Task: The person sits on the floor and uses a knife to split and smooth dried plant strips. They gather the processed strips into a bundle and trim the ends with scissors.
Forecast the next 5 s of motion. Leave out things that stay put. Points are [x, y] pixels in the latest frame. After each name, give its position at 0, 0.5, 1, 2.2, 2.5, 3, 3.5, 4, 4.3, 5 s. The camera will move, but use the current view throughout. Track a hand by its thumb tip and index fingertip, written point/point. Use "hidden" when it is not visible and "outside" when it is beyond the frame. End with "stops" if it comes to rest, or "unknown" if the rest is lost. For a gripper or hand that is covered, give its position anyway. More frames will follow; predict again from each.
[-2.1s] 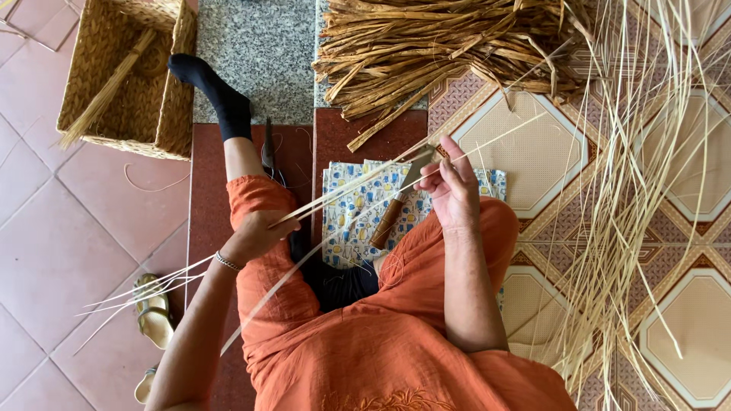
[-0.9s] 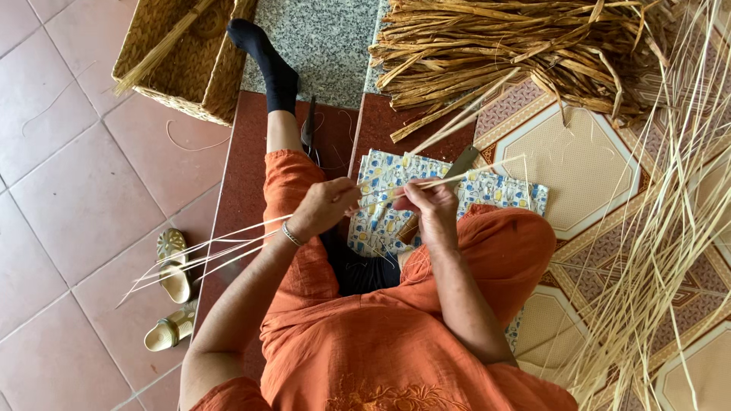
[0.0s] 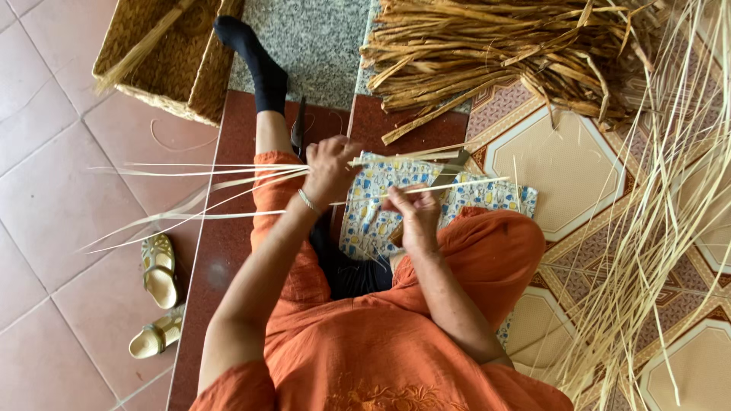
knife with wooden handle: [434, 192] [434, 192] [430, 200] [348, 247] [286, 285] [276, 287] [276, 289] [280, 287] [273, 288] [281, 284]
single pale plant strip: [354, 201] [328, 209] [236, 235] [212, 238] [210, 239] [199, 233] [201, 232] [207, 236] [204, 232] [207, 253]
small bunch of pale plant strips: [303, 169] [255, 167] stops
left hand: [363, 166]/[363, 147] [403, 195]/[405, 186] [362, 215]/[356, 211] [333, 204]/[333, 202] [337, 216]/[334, 212] [336, 224]/[333, 220] [336, 225]/[331, 222] [339, 221]/[333, 220] [340, 222]/[329, 223] [331, 228]/[330, 222]
right hand: [394, 188]/[396, 192] [380, 198]/[386, 200] [435, 182]/[443, 183] [414, 206]/[381, 190] [391, 236]/[348, 205] [383, 241]/[343, 216] [384, 243]/[344, 220] [382, 240]/[345, 220] [378, 246]/[345, 221] [384, 231]/[344, 219]

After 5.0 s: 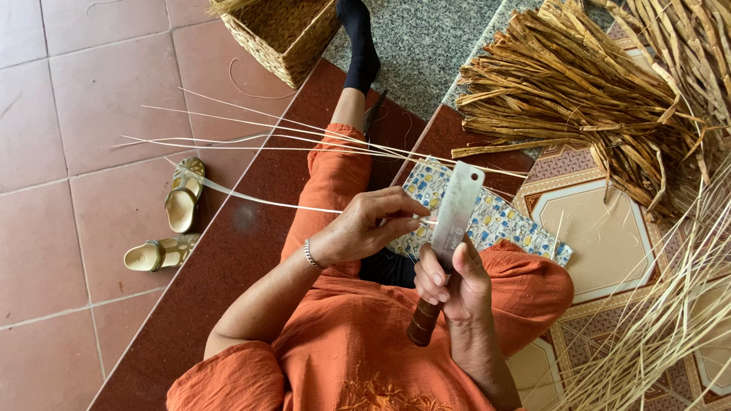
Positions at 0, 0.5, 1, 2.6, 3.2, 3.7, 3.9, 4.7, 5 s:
knife with wooden handle: [443, 253] [439, 257] [452, 253] hidden [518, 298] [538, 269] [610, 386] [466, 288] [463, 256]
single pale plant strip: [299, 207] [304, 195] [299, 202] [360, 270] [375, 309] [363, 287] [387, 293] [391, 276] [376, 254]
left hand: [417, 226]/[417, 220] [416, 229]/[410, 227] [409, 226]/[405, 221] [418, 396]/[425, 385] [417, 360]/[414, 341] [399, 319]/[395, 315] [398, 302]/[396, 298] [397, 286]/[396, 284] [378, 264]/[377, 260]
right hand: [466, 246]/[430, 222] [461, 246]/[423, 229] [472, 249]/[433, 224] outside [546, 284]/[494, 272] [575, 252]/[530, 229] [625, 368]/[555, 303] [492, 266]/[438, 261] [489, 234]/[441, 227]

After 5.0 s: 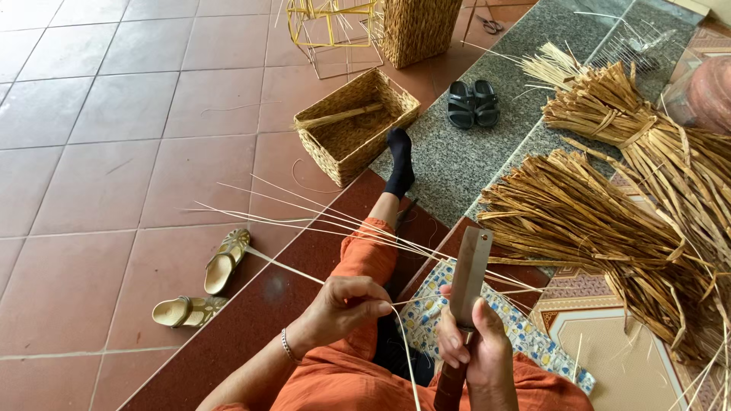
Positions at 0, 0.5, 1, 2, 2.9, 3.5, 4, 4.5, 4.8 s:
knife with wooden handle: [461, 320] [479, 312] [416, 324] [440, 311] [459, 307] [421, 305] [433, 307] [426, 311] [424, 310]
single pale plant strip: [386, 304] [381, 297] [396, 301] [387, 295] [383, 282] [411, 278] [413, 279] [416, 282] [418, 283]
left hand: [387, 310]/[386, 309] [377, 300]/[379, 300] [391, 304]/[390, 302] [384, 298]/[382, 296] [381, 284]/[381, 281] [403, 283]/[403, 283] [406, 282]/[405, 283] stops
right hand: [484, 302]/[444, 292] [500, 288]/[464, 279] [427, 307]/[398, 296] [452, 287]/[426, 291] [475, 289]/[449, 281] [435, 286]/[411, 285] [448, 289]/[417, 281] [440, 293]/[418, 288] [438, 294]/[419, 292]

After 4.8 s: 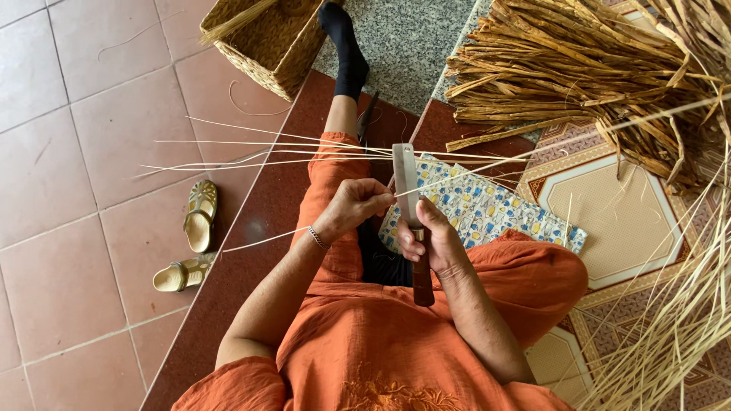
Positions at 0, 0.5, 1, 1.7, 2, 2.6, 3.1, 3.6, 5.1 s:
knife with wooden handle: [412, 223] [399, 240] [430, 249] [409, 246] [418, 240] [428, 211] stops
single pale plant strip: [400, 194] [397, 190] [381, 134] hidden hidden hidden hidden hidden hidden
small bunch of pale plant strips: [331, 152] [331, 152] [331, 152] [340, 169] [346, 165] [400, 201] [396, 223] [383, 200] [377, 203]
large bundle of pale plant strips: [680, 308] [680, 308] [680, 308] [680, 308] [680, 308] [680, 308] [680, 308] [680, 308] [646, 344]
left hand: [391, 199]/[391, 201] [422, 192]/[422, 164] [373, 132]/[371, 139] [368, 175]/[369, 161] [363, 170]/[352, 160] [397, 199]/[400, 198] [385, 230]/[392, 215] [392, 208]/[394, 203] [395, 209]/[400, 205]
right hand: [424, 201]/[403, 204] [396, 208]/[389, 223] [449, 230]/[426, 226] [421, 235]/[418, 237] [427, 238]/[425, 237] [473, 243]/[470, 217] [454, 236]/[440, 239] [563, 295]/[556, 286] [597, 359]/[605, 359]

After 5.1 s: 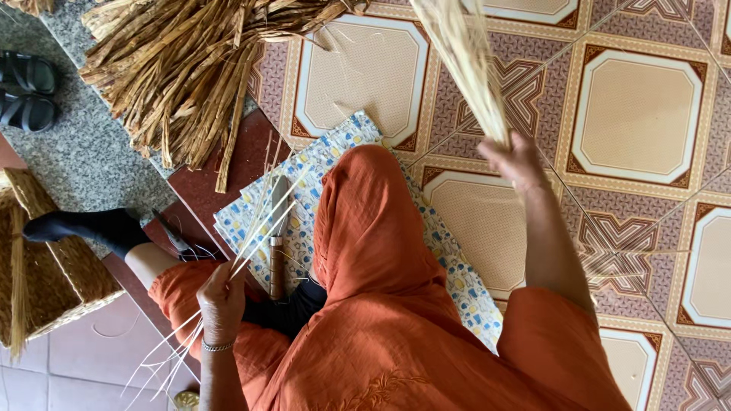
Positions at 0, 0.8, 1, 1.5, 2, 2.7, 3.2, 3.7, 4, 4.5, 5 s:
small bunch of pale plant strips: [228, 280] [170, 336] outside outside [164, 348] [210, 296] [201, 296] hidden hidden hidden hidden
large bundle of pale plant strips: [485, 103] [570, 26] [422, 116] outside [188, 327] [201, 309] [192, 305] [188, 300] [185, 311] [178, 309] [179, 304]
left hand: [241, 268]/[241, 260] [171, 325]/[163, 316] outside outside [174, 341]/[173, 339] [214, 295]/[222, 297] [201, 296]/[214, 298] [203, 293]/[214, 297] [219, 292]/[223, 291] [209, 287]/[217, 277] [216, 275]/[230, 272]
right hand: [482, 148]/[490, 137] [629, 14]/[596, 12] unknown

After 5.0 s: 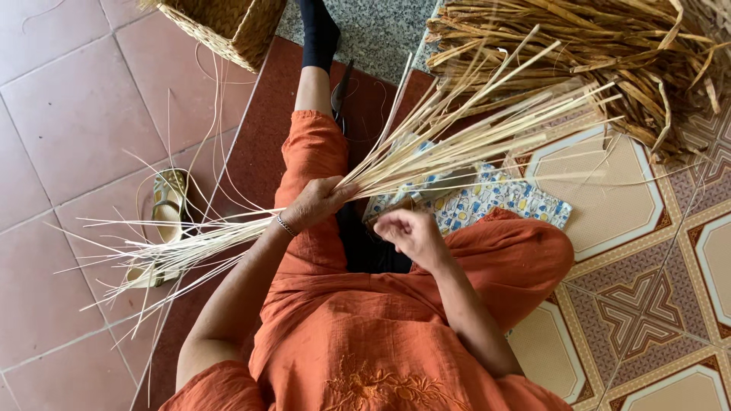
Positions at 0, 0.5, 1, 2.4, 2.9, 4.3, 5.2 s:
large bundle of pale plant strips: [343, 190] [347, 192] [341, 196] [310, 217] [297, 219] [287, 198] [292, 202]
left hand: [355, 188]/[355, 193] [355, 191]/[347, 196] [349, 194]/[339, 202] [337, 225]/[341, 201] [335, 224]/[339, 213] [326, 188]/[332, 184] [334, 197]/[338, 188]
right hand: [383, 221]/[382, 214] [418, 183]/[423, 181] [451, 176]/[447, 177] [500, 165]/[482, 110] [541, 149]/[511, 106] [442, 179]/[430, 173] [434, 166]/[428, 164]

